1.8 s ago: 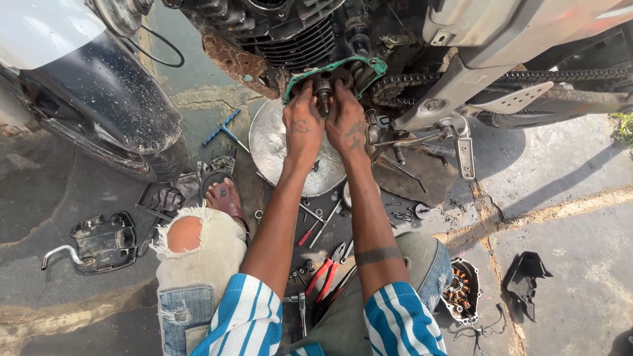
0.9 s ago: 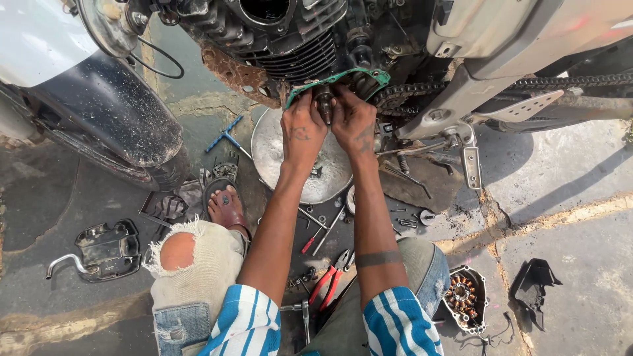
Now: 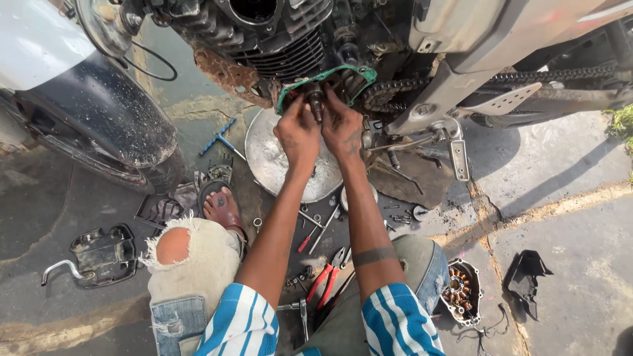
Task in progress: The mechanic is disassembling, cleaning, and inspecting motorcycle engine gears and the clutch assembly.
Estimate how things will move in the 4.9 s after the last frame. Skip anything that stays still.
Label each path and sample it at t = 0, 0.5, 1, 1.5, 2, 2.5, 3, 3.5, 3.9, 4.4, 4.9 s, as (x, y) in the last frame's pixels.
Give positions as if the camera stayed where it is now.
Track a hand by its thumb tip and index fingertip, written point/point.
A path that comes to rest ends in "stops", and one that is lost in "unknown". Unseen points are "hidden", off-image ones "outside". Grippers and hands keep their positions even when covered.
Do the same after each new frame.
small metal bearing ring: hidden (371, 108) (407, 128) (364, 141) (367, 140) (358, 137) (323, 130) hidden hidden hidden hidden
left hand: (310, 106)/(310, 96) (315, 90)/(323, 91) (324, 98)/(310, 102) (305, 94)/(310, 91) (312, 91)/(317, 86) (321, 86)/(319, 98) (313, 119)/(320, 121) (329, 127)/(312, 107) (314, 114)/(324, 108) (298, 107)/(327, 103) (295, 105)/(322, 106)
right hand: (327, 103)/(330, 84) (376, 106)/(379, 96) (409, 121)/(412, 114) (352, 139)/(357, 119) (353, 136)/(358, 123) (346, 137)/(352, 124) (331, 125)/(345, 97) (335, 124)/(345, 102) (329, 116)/(337, 97) (321, 107)/(324, 93) (321, 107)/(329, 95)

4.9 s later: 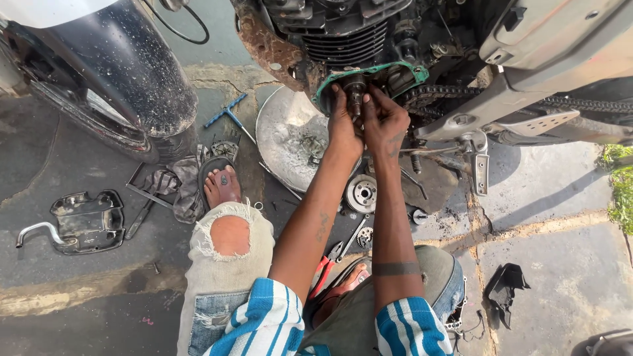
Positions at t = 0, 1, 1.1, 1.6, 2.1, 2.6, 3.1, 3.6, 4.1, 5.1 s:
left hand: (333, 92)/(358, 97) (352, 83)/(354, 88) (354, 82)/(356, 85) (351, 84)/(356, 88) (352, 88)/(355, 86) (353, 86)/(356, 83) (346, 92)/(354, 92) (347, 107)/(353, 106) (353, 102)/(352, 105) (351, 96)/(349, 97)
right hand: (366, 98)/(374, 87) (366, 86)/(361, 92) (365, 87)/(361, 92) (363, 86)/(378, 79) (363, 88)/(368, 87) (367, 85)/(369, 83) (371, 92)/(359, 106) (371, 109)/(381, 84) (348, 117)/(344, 113) (337, 122)/(346, 104)

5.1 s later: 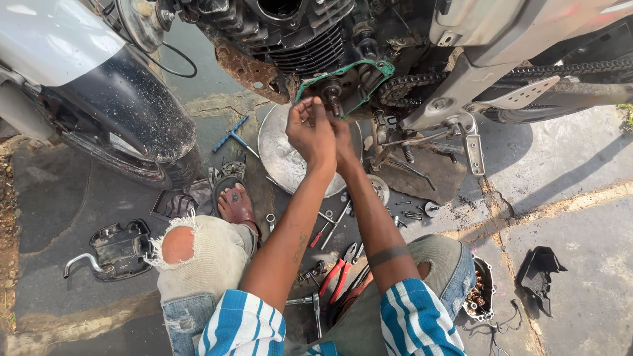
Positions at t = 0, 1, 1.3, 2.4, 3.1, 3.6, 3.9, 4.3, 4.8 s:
small metal bearing ring: hidden (325, 122) (324, 131) (375, 202) (361, 193) (362, 192) (363, 191) (362, 191) hidden
left hand: (320, 102)/(319, 103) (323, 129)/(321, 127) (321, 130)/(320, 124) (279, 192)/(290, 165) (290, 190)/(302, 163) (294, 187)/(305, 162) (295, 187)/(307, 162) (294, 188)/(307, 163) (300, 193)/(313, 166)
right hand: (320, 128)/(327, 110) (325, 130)/(332, 118) (326, 139)/(331, 119) (371, 200)/(379, 197) (360, 197)/(361, 193) (356, 194)/(359, 193) (357, 193)/(361, 190) (357, 193)/(359, 190) (362, 196)/(366, 192)

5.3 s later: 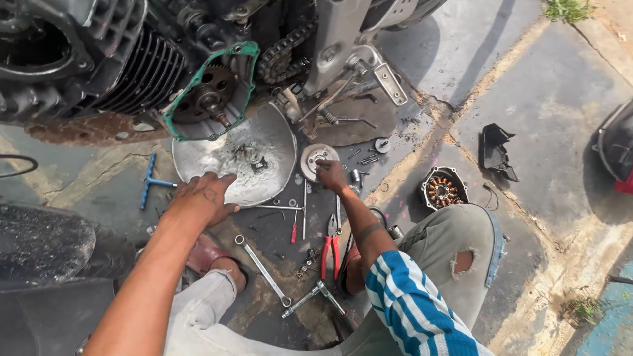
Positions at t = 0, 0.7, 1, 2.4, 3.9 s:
left hand: (235, 210)/(232, 176) (235, 211)/(232, 176) (238, 207)/(234, 173) (246, 200)/(245, 167) (230, 199)/(221, 169)
right hand: (318, 169)/(316, 161) (316, 166)/(322, 162) (319, 169)/(319, 163) (320, 168)/(329, 166) (220, 117)/(233, 103)

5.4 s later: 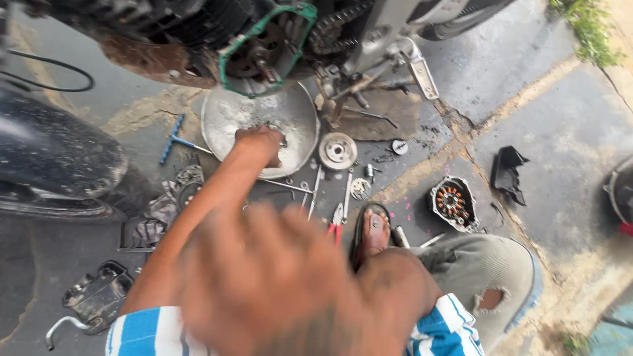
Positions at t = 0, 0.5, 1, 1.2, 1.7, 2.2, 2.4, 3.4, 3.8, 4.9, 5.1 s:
large dark perforated gear: (256, 52) (256, 52) (256, 52) (256, 52) (264, 52) (268, 43) (267, 52) (258, 47) (259, 47) (258, 44) (263, 52)
left hand: (282, 165)/(279, 142) (295, 165)/(293, 144) (278, 163)/(276, 133) (274, 153)/(271, 122) (261, 55)/(272, 70) (264, 53)/(273, 73) (264, 59)/(264, 76) (252, 64)/(268, 75) (256, 63)/(273, 76) (256, 57)/(272, 71) (258, 51)/(272, 64)
right hand: (250, 278)/(234, 246) (291, 343)/(289, 340) (305, 271)/(306, 270) (355, 227)/(331, 195) (343, 138)/(357, 134) (364, 169)/(359, 163) (342, 172)/(342, 152) (338, 182)/(338, 161) (338, 184)/(338, 162) (328, 182)/(338, 159) (326, 171)/(336, 149)

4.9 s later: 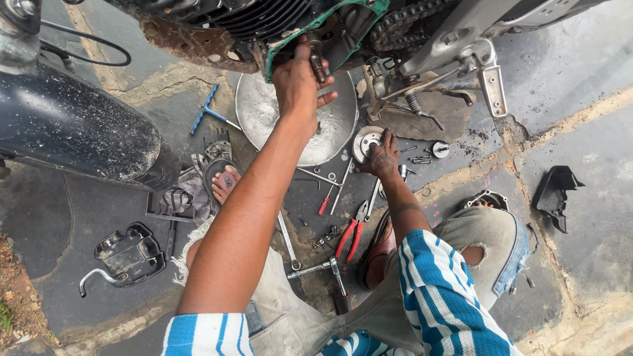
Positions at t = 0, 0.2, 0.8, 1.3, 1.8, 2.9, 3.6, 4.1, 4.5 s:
left hand: (305, 44)/(320, 61) (309, 38)/(321, 53) (292, 52)/(311, 63) (306, 80)/(286, 61) (302, 75)/(293, 55) (305, 90)/(280, 54) (310, 90)/(284, 57) (308, 88)/(283, 59) (306, 94)/(282, 61)
right hand: (358, 173)/(371, 150) (357, 162)/(371, 139) (327, 101)/(321, 87) (334, 65)/(328, 49) (331, 59)/(327, 43) (296, 107)/(290, 72) (319, 96)/(316, 76) (335, 80)/(337, 39) (338, 74)/(336, 26)

